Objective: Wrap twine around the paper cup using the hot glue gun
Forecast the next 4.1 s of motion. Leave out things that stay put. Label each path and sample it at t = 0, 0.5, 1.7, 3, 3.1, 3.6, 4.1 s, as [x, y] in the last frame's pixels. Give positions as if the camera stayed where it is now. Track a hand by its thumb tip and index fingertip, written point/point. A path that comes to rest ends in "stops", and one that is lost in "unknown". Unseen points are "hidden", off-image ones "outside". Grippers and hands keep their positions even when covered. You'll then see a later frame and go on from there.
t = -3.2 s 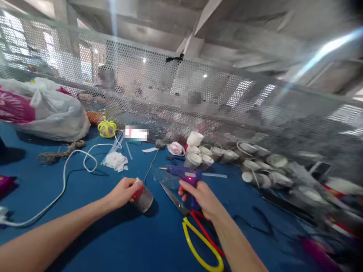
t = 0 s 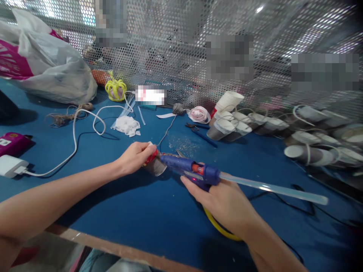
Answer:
blue hot glue gun: [195, 171] hidden [196, 164] [196, 164] [197, 166] [194, 170] [188, 177]

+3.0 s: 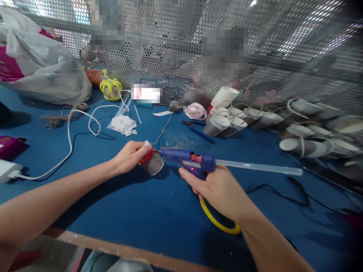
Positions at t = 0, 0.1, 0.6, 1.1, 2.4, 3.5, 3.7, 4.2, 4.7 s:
twine-wrapped paper cup: [152, 161] [152, 161] [152, 162] [150, 162] [153, 159] [159, 184] [157, 183] [159, 185] [162, 189]
blue hot glue gun: [192, 161] [193, 163] [190, 167] [185, 174] [199, 142] [204, 154] stops
grey twine: [164, 128] [164, 128] [164, 128] [164, 128] [164, 128] [180, 143] [182, 145] [182, 144] [178, 144]
left hand: [152, 145]/[150, 157] [152, 146]/[150, 158] [152, 145]/[150, 157] [153, 145]/[153, 158] [154, 145]/[151, 158] [158, 163]/[157, 175] [159, 163]/[156, 174] [160, 168]/[155, 179] [159, 173]/[153, 184]
right hand: [182, 171]/[198, 192] [182, 171]/[198, 193] [182, 172]/[180, 175] [178, 179]/[179, 183] [194, 145]/[197, 153] [175, 148]/[174, 157] [177, 149]/[176, 160] [176, 148]/[177, 159] [169, 151]/[171, 161]

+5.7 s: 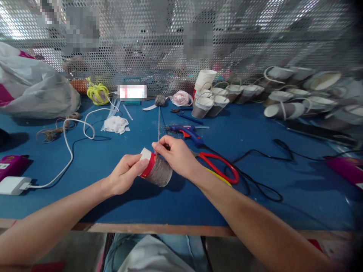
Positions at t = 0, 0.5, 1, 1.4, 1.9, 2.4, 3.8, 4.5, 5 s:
twine-wrapped paper cup: [156, 169] [155, 170] [148, 155] [145, 149] [152, 169] [147, 159] stops
blue hot glue gun: [188, 132] [188, 132] [188, 132] [188, 132] [188, 132] [187, 133] [179, 157] [179, 159] [179, 160]
grey twine: [159, 130] [157, 130] [151, 124] stops
left hand: [147, 160]/[143, 174] [148, 158]/[149, 171] [139, 144]/[147, 150] [143, 146]/[148, 147] [153, 156]/[145, 169] [144, 145]/[145, 159] [142, 143]/[148, 156] stops
right hand: [152, 143]/[158, 152] [151, 147]/[159, 155] [157, 133]/[152, 147] [148, 155]/[148, 141] [152, 144]/[139, 150] [188, 128]/[194, 132] [173, 165]/[175, 166] [174, 165]/[178, 168] [173, 167]/[177, 169]

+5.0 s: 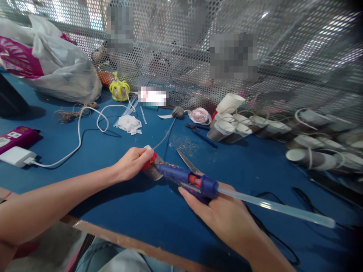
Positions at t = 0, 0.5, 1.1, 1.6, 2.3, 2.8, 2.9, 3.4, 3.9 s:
blue hot glue gun: [192, 181] [193, 178] [195, 177] [193, 178] [191, 180] [195, 171] [195, 169] [196, 169] [198, 172]
left hand: [154, 149]/[156, 163] [154, 149]/[157, 162] [153, 149]/[156, 163] [153, 149]/[155, 162] [154, 149]/[156, 163] [153, 150]/[149, 165] [153, 150]/[148, 165] stops

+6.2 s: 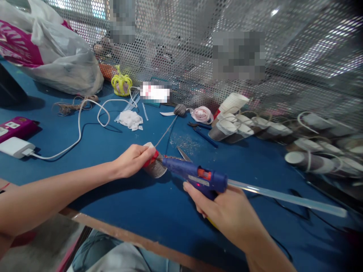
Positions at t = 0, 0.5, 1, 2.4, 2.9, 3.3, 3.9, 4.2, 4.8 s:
twine-wrapped paper cup: [155, 164] [155, 164] [154, 164] [155, 164] [155, 162] [154, 160] [157, 168] [159, 167] [162, 177]
blue hot glue gun: hidden hidden [197, 179] [198, 173] [203, 167] [217, 142] [208, 153] stops
grey twine: [168, 130] [168, 130] [168, 130] [168, 130] [168, 130] [168, 130] [171, 130] [184, 131] [184, 137]
left hand: [155, 149]/[152, 163] [155, 148]/[155, 162] [155, 147]/[156, 162] [155, 148]/[155, 161] [154, 147]/[154, 161] [153, 145]/[150, 160] [157, 153]/[144, 168] [159, 148]/[157, 165] [162, 159]/[158, 174]

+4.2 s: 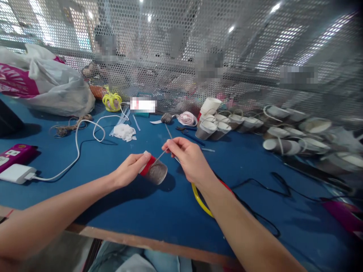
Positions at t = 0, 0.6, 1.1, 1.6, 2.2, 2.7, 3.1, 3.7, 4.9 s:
twine-wrapped paper cup: [154, 170] [158, 178] [157, 178] [159, 179] [157, 180] [157, 180] [158, 166] [158, 175] [152, 169]
blue hot glue gun: [193, 152] [193, 152] [193, 152] [193, 152] [193, 152] [193, 152] [193, 152] [193, 152] [201, 144]
grey twine: [169, 136] [171, 141] [171, 142] [167, 142] [164, 142] [161, 142] [159, 140] stops
left hand: [151, 153]/[152, 169] [155, 162]/[154, 176] [154, 162]/[151, 176] [151, 165]/[144, 180] [149, 165]/[142, 181] [149, 165]/[139, 180] [148, 161]/[149, 174] [154, 170]/[151, 178] [149, 156]/[149, 171]
right hand: [166, 140]/[164, 147] [168, 147]/[167, 155] [169, 147]/[168, 154] [163, 151]/[164, 159] [159, 156]/[161, 165] [157, 158]/[160, 167] [165, 150]/[156, 160] [159, 154]/[150, 155] [191, 152]/[193, 153]

